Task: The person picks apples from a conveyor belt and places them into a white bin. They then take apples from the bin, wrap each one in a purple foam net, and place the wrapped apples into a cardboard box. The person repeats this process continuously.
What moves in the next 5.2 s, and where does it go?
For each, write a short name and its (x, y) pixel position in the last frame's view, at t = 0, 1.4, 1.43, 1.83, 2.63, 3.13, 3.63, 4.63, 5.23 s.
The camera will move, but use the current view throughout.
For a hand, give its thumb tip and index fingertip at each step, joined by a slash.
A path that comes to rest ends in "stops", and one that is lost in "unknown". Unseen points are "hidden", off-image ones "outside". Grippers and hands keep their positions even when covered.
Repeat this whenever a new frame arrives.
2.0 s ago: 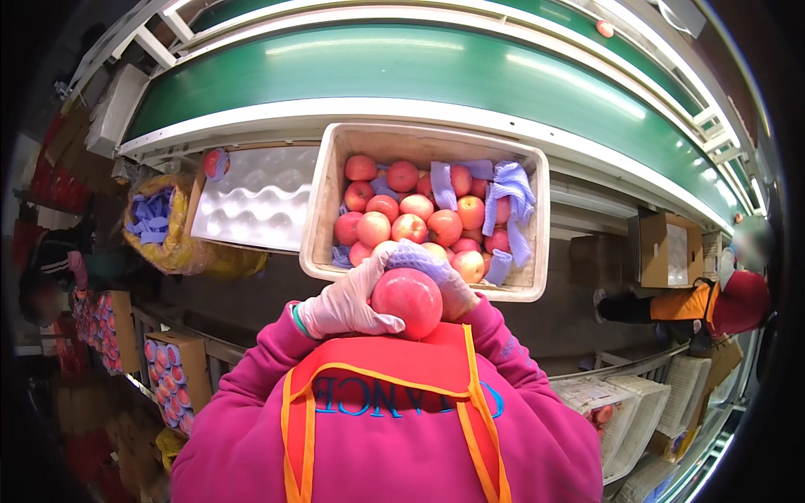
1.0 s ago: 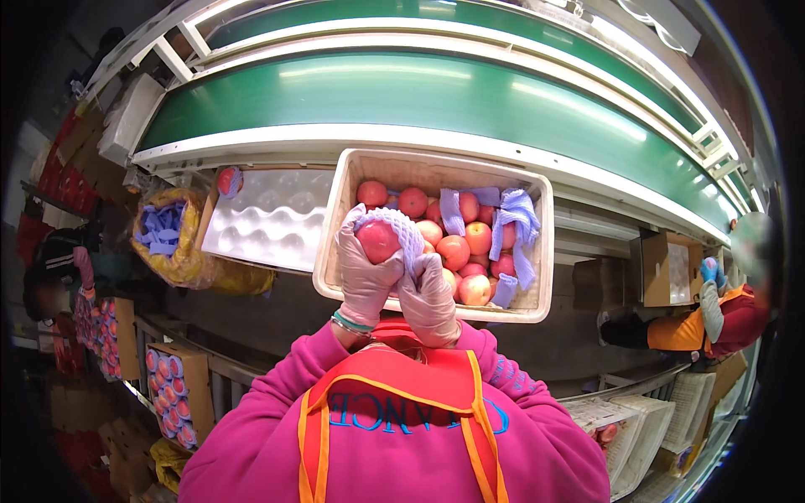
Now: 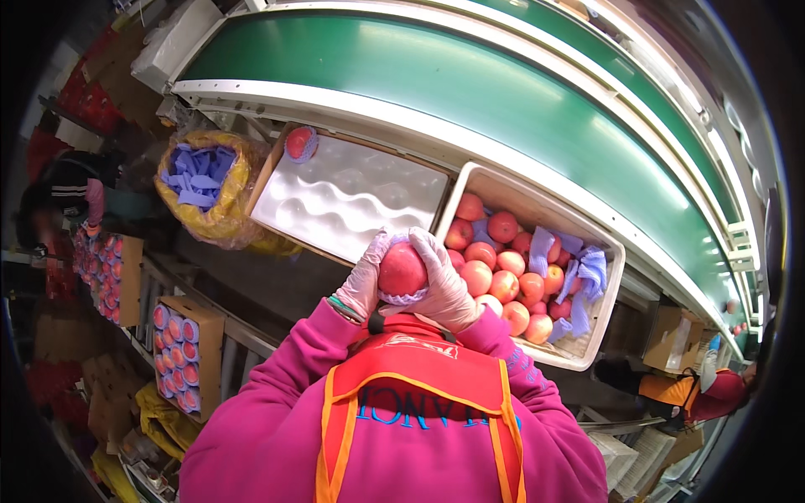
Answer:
red apple: (401, 269) (347, 159) (346, 158) (335, 150) stops
purple foam net: (402, 296) (349, 148) (350, 147) (340, 162) stops
purple foam net: hidden hidden hidden hidden hidden hidden hidden (556, 305) (506, 324)
left hand: (385, 228)/(412, 237) (335, 173)/(337, 166) (334, 172)/(335, 164) (320, 160)/(295, 135) (322, 155)/(299, 140) (324, 162)/(295, 137) (282, 164)/(275, 153) (565, 279)/(576, 264) (508, 324)/(510, 311)
right hand: (387, 312)/(417, 234) (351, 175)/(363, 166) (350, 175)/(361, 166) (353, 176)/(372, 177) (362, 185)/(371, 184) (383, 198)/(391, 194) (513, 274)/(506, 275) (577, 287)/(568, 272) (520, 302)/(522, 307)

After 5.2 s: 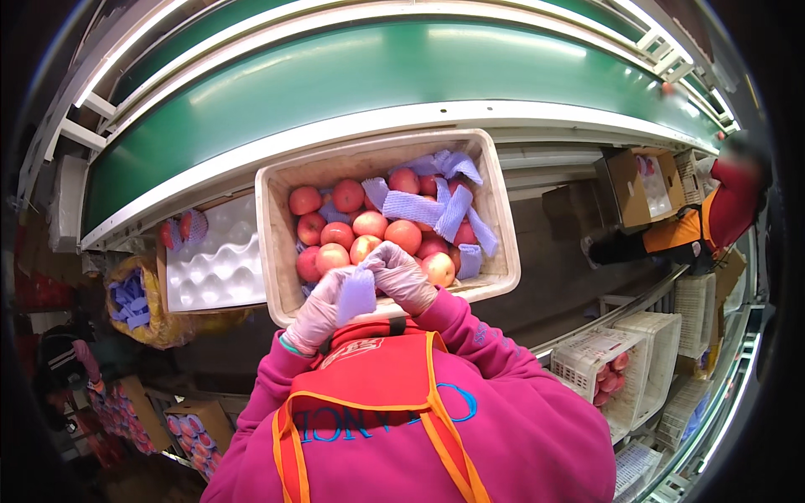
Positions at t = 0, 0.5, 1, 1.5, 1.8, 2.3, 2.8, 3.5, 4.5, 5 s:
red-orange apple: (409, 265) (409, 265) (409, 265) (395, 275) (391, 267) (360, 270) (358, 270) (307, 280) (340, 284) (278, 289)
purple foam net: (356, 294) (365, 307) (371, 343) (324, 318) (316, 315) (360, 323) (371, 362) (331, 315) (364, 294) (297, 317)
left hand: (357, 293)/(353, 280) (343, 296)/(349, 288) (341, 314)/(370, 318) (315, 320)/(319, 305) (308, 318)/(312, 297) (357, 324)/(357, 312) (361, 355)/(373, 334) (340, 302)/(288, 249) (332, 315)/(347, 257) (268, 308)/(226, 251)
right hand: (361, 265)/(368, 267) (367, 293)/(379, 286) (366, 326)/(378, 316) (383, 283)/(405, 252) (407, 276)/(385, 246) (358, 302)/(346, 265) (343, 309)/(351, 250) (355, 292)/(365, 252) (354, 213)/(341, 222) (299, 336)/(289, 240)

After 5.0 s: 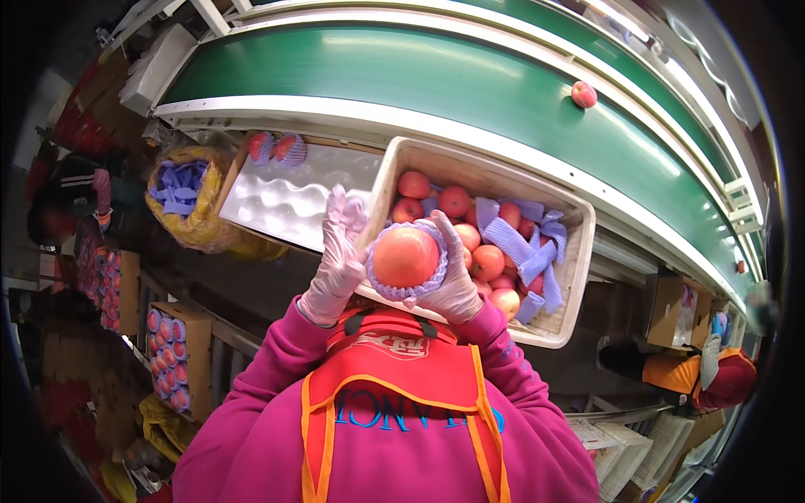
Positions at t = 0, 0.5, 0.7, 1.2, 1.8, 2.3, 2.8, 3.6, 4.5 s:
red-orange apple: (405, 257) (310, 204) (335, 166) (334, 162) (325, 155) stops
purple foam net: (406, 289) (303, 220) (327, 172) (341, 153) (331, 167) stops
purple foam net: (508, 240) (508, 240) (508, 240) (508, 240) (508, 240) (508, 240) (508, 240) (508, 240) (465, 261)
pink-red apple: (584, 94) (584, 94) (584, 94) (584, 94) (419, 36) (362, 92) (427, 255) (492, 280) (515, 284)
left hand: (391, 270)/(358, 195) (299, 207)/(310, 198) (303, 189)/(314, 185) (328, 171)/(339, 186) (287, 239)/(298, 241) (278, 220)/(291, 222) (422, 268)/(426, 221) (402, 266)/(400, 245) (464, 261)/(465, 236)
right hand: (388, 307)/(429, 217) (309, 226)/(334, 183) (324, 177)/(358, 161) (330, 178)/(352, 160) (416, 47)/(450, 30) (382, 71)/(365, 84) (468, 245)/(433, 234) (474, 289)/(499, 261) (466, 276)/(469, 258)

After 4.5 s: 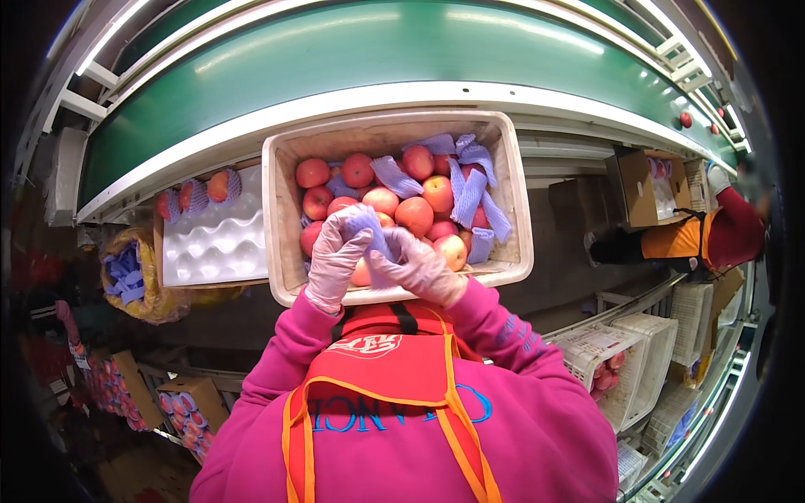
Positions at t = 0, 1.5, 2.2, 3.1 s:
purple foam net: (367, 235) (367, 317) (394, 315) (370, 316)
red apple: (414, 215) (414, 215) (400, 220) (402, 254)
left hand: (367, 236)/(358, 209) (359, 302)/(372, 299) (383, 300)/(396, 283) (371, 299)/(367, 264)
right hand: (379, 249)/(376, 229) (377, 290)/(379, 276) (425, 210)/(391, 212) (437, 246)/(381, 244)

